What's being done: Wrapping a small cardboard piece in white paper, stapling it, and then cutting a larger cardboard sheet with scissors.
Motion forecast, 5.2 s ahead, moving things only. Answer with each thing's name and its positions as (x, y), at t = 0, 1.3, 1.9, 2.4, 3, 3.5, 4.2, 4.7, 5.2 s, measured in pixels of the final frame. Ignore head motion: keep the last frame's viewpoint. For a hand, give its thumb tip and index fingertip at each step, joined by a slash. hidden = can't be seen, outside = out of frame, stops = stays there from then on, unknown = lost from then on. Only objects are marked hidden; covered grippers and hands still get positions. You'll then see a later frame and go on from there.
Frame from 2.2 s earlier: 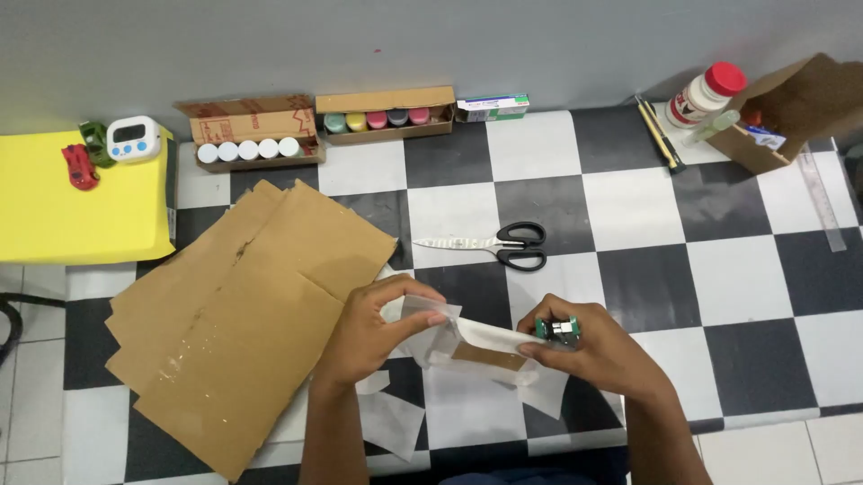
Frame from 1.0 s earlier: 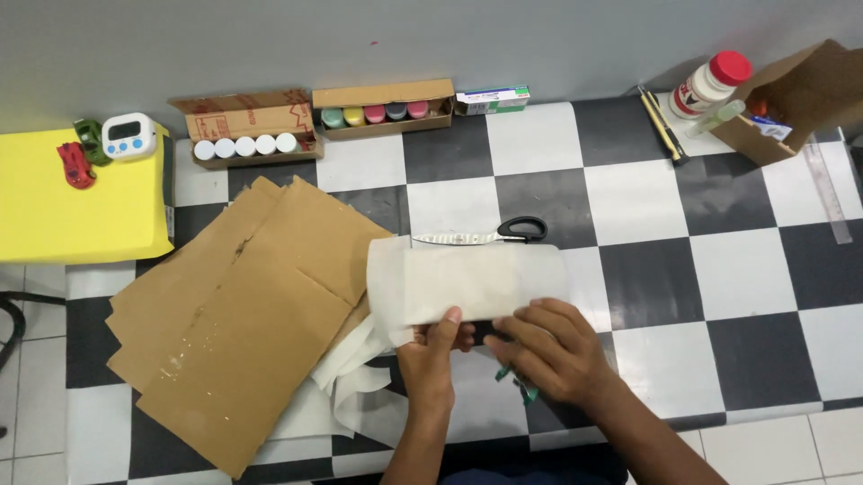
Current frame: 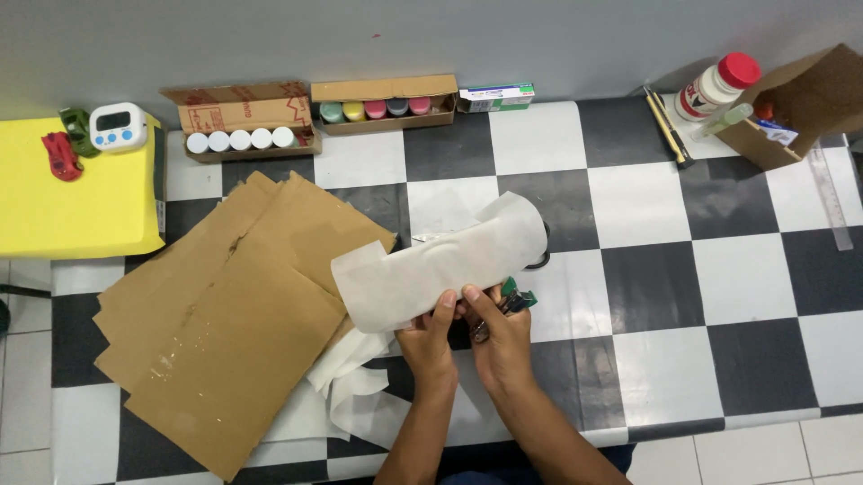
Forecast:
small cardboard piece wrapped in white paper: (440, 265) (435, 267) (446, 269) (446, 268) (444, 269) (453, 263) (456, 261) (455, 264) (423, 250)
small green stapler: (504, 310) (467, 301) (461, 304) (461, 304) (457, 305) (461, 296) (459, 291) (463, 294) (479, 303)
left hand: (452, 289)/(426, 278) (437, 277)/(427, 279) (453, 288)/(437, 278) (455, 287)/(436, 271) (450, 287)/(430, 265) (494, 303)/(466, 299) (465, 292)/(464, 272) (467, 297)/(464, 284) (417, 279)/(418, 261)
right hand: (465, 290)/(476, 287) (467, 299)/(454, 274) (454, 310)/(453, 281) (452, 310)/(455, 285) (450, 309)/(455, 278) (453, 298)/(454, 280) (455, 303)/(455, 295) (461, 297)/(461, 288) (478, 307)/(473, 291)

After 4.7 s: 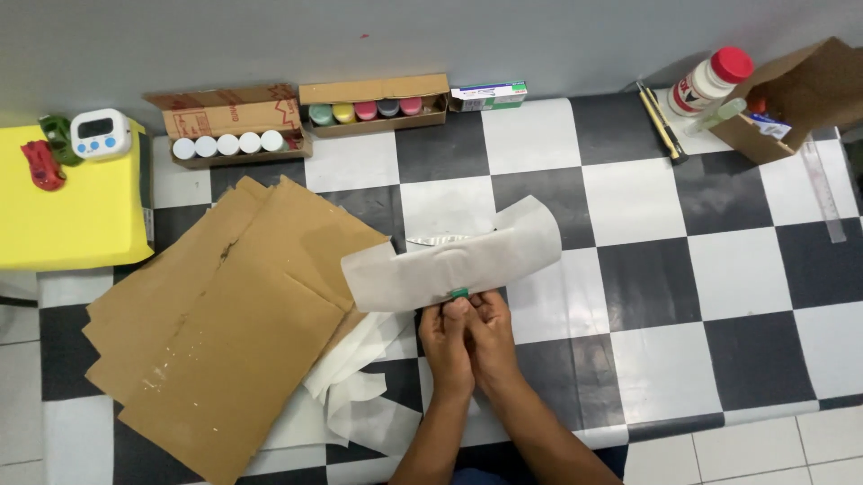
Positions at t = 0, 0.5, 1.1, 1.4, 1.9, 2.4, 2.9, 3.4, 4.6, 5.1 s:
small cardboard piece wrapped in white paper: (452, 265) (419, 252) (406, 247) (417, 268) (477, 333) (453, 346) (466, 358) (463, 370) (463, 368) (464, 361)
small green stapler: (460, 295) (477, 307) (473, 313) (466, 306) stops
left hand: (465, 299)/(461, 285) (414, 282)/(414, 263) (395, 282)/(401, 272) (403, 296)/(398, 272) (398, 337)/(421, 337) (425, 321)/(425, 305) (407, 329)/(435, 311) (433, 333)/(430, 332) (426, 353)/(429, 341) (427, 336)/(430, 329)
right hand: (458, 299)/(458, 288) (476, 308)/(470, 292) (464, 324)/(477, 285) (507, 305)/(505, 285) (503, 293)/(496, 289) (501, 309)/(495, 307) (493, 313)/(497, 310) (486, 324)/(486, 314) (495, 323)/(483, 323) (482, 318)/(481, 309)

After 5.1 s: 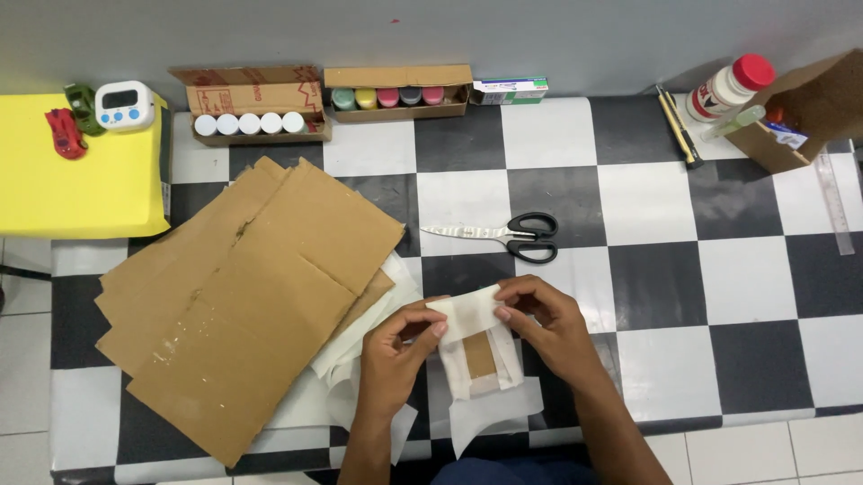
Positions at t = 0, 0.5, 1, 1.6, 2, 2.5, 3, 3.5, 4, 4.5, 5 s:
small cardboard piece wrapped in white paper: (479, 353) (479, 346) (484, 345) (481, 335) (468, 281) (460, 239) (429, 245) (415, 243) (429, 251) stops
small green stapler: (493, 296) (493, 296) (493, 296) (493, 296) (493, 296) (493, 296) (493, 296) (487, 314) (482, 320) stops
left hand: (444, 326)/(447, 319) (441, 322)/(432, 304) (455, 330)/(460, 304) (463, 300)/(462, 294) (480, 311)/(476, 309) (459, 330)/(414, 277) (461, 301)/(423, 263) (447, 300)/(405, 264) (461, 315)/(436, 279) (463, 317)/(443, 285) (461, 310)/(445, 283)
right hand: (499, 311)/(498, 302) (497, 304)/(500, 294) (512, 305)/(497, 304) (499, 315)/(492, 305) (498, 332)/(496, 320) (509, 297)/(509, 313) (499, 294)/(504, 280) (471, 329)/(477, 301) (476, 331)/(480, 309) (472, 330)/(475, 306) (471, 320)/(473, 300)

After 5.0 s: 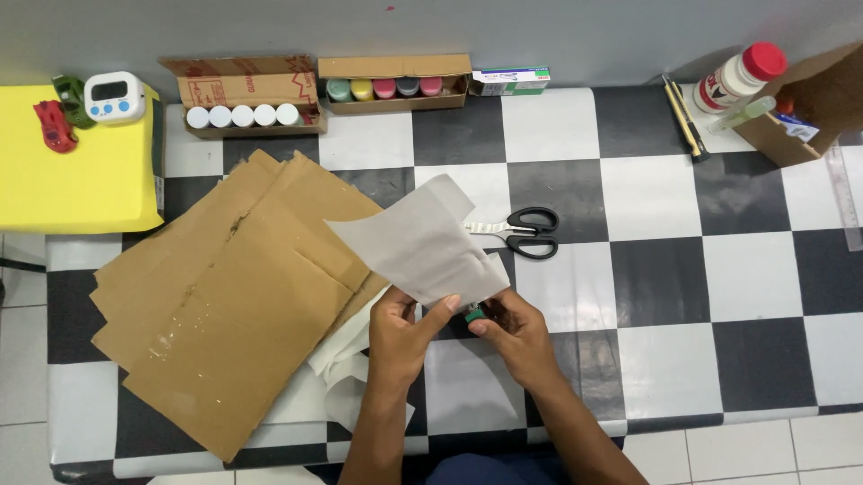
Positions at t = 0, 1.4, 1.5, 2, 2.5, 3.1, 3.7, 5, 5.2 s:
small cardboard piece wrapped in white paper: (430, 249) (474, 218) (475, 218) (439, 209) (450, 223) (461, 262) (449, 269) (463, 270) (464, 266)
small green stapler: (476, 314) (476, 272) (474, 271) (491, 287) (493, 313) (493, 322) stops
left hand: (457, 307)/(442, 279) (491, 268)/(488, 258) (487, 266)/(487, 257) (441, 266)/(446, 246) (428, 291)/(408, 261) (424, 292)/(404, 260) (417, 280)/(392, 246) (434, 310)/(417, 277) (438, 309)/(429, 289)
right hand: (467, 317)/(470, 296) (483, 287)/(486, 278) (485, 287)/(488, 278) (486, 295)/(491, 268) (479, 305)/(499, 272) (490, 292)/(499, 265) (488, 296)/(512, 260) (512, 306)/(506, 302) (515, 305)/(509, 295)

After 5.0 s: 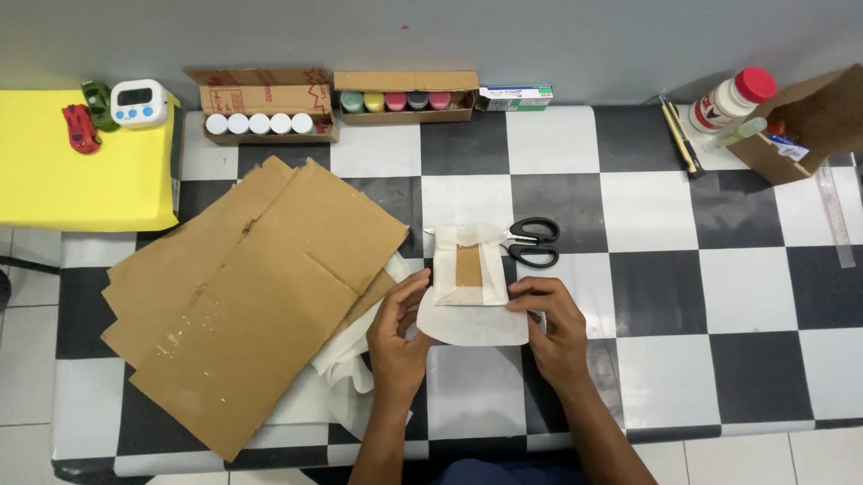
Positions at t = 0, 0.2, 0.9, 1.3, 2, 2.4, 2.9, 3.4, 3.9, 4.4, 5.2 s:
left hand: (441, 312)/(425, 279) (445, 311)/(437, 290) (447, 314)/(440, 308) (440, 321)/(449, 313) (447, 315)/(418, 287) (440, 315)/(444, 301) (443, 313)/(442, 308) (440, 313)/(447, 310) (439, 301)/(443, 301) (448, 310)/(446, 294) (444, 306)/(435, 294)
right hand: (516, 310)/(511, 307) (519, 310)/(513, 300) (509, 304)/(509, 301) (505, 307)/(537, 273) (519, 312)/(510, 299) (515, 309)/(524, 298) (508, 304)/(512, 299) (504, 307)/(502, 309) (494, 309)/(494, 290) (493, 304)/(506, 281) (496, 297)/(508, 279)

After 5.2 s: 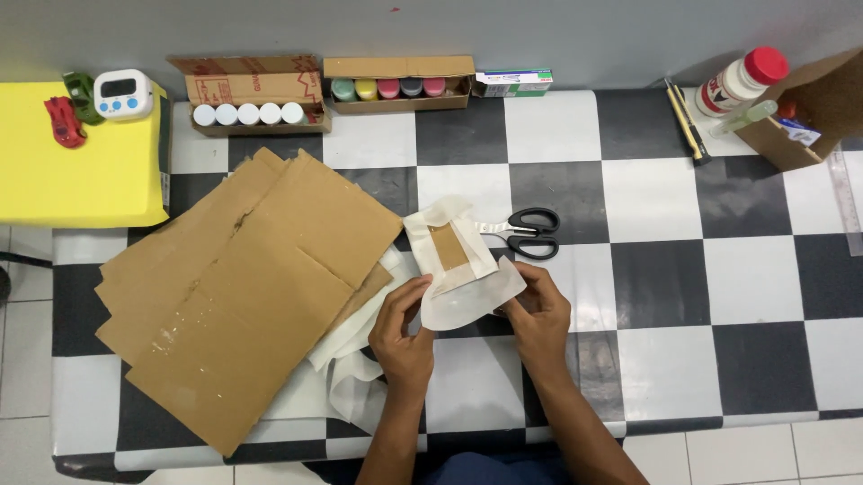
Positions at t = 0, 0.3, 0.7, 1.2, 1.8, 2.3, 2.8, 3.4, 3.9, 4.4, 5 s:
small cardboard piece wrapped in white paper: (452, 255) (452, 254) (461, 257) (467, 257) (472, 250) (475, 255) (473, 254) (462, 250) (460, 243) (459, 238) (462, 253)
left hand: (439, 298)/(429, 286) (437, 299)/(428, 290) (436, 300)/(435, 292) (436, 298)/(436, 297) (501, 290)/(492, 302) (419, 306)/(406, 271) (451, 302)/(444, 291) (436, 288)/(441, 285) (439, 273)/(434, 272) (432, 263)/(417, 249) (440, 278)/(442, 289)
right hand: (492, 288)/(504, 270) (494, 283)/(501, 270) (498, 288)/(502, 278) (503, 293)/(496, 287) (504, 295)/(500, 291) (516, 288)/(510, 283) (519, 287)/(508, 286) (499, 281)/(491, 286) (499, 271)/(493, 264) (491, 272)/(498, 263) (499, 278)/(495, 273)

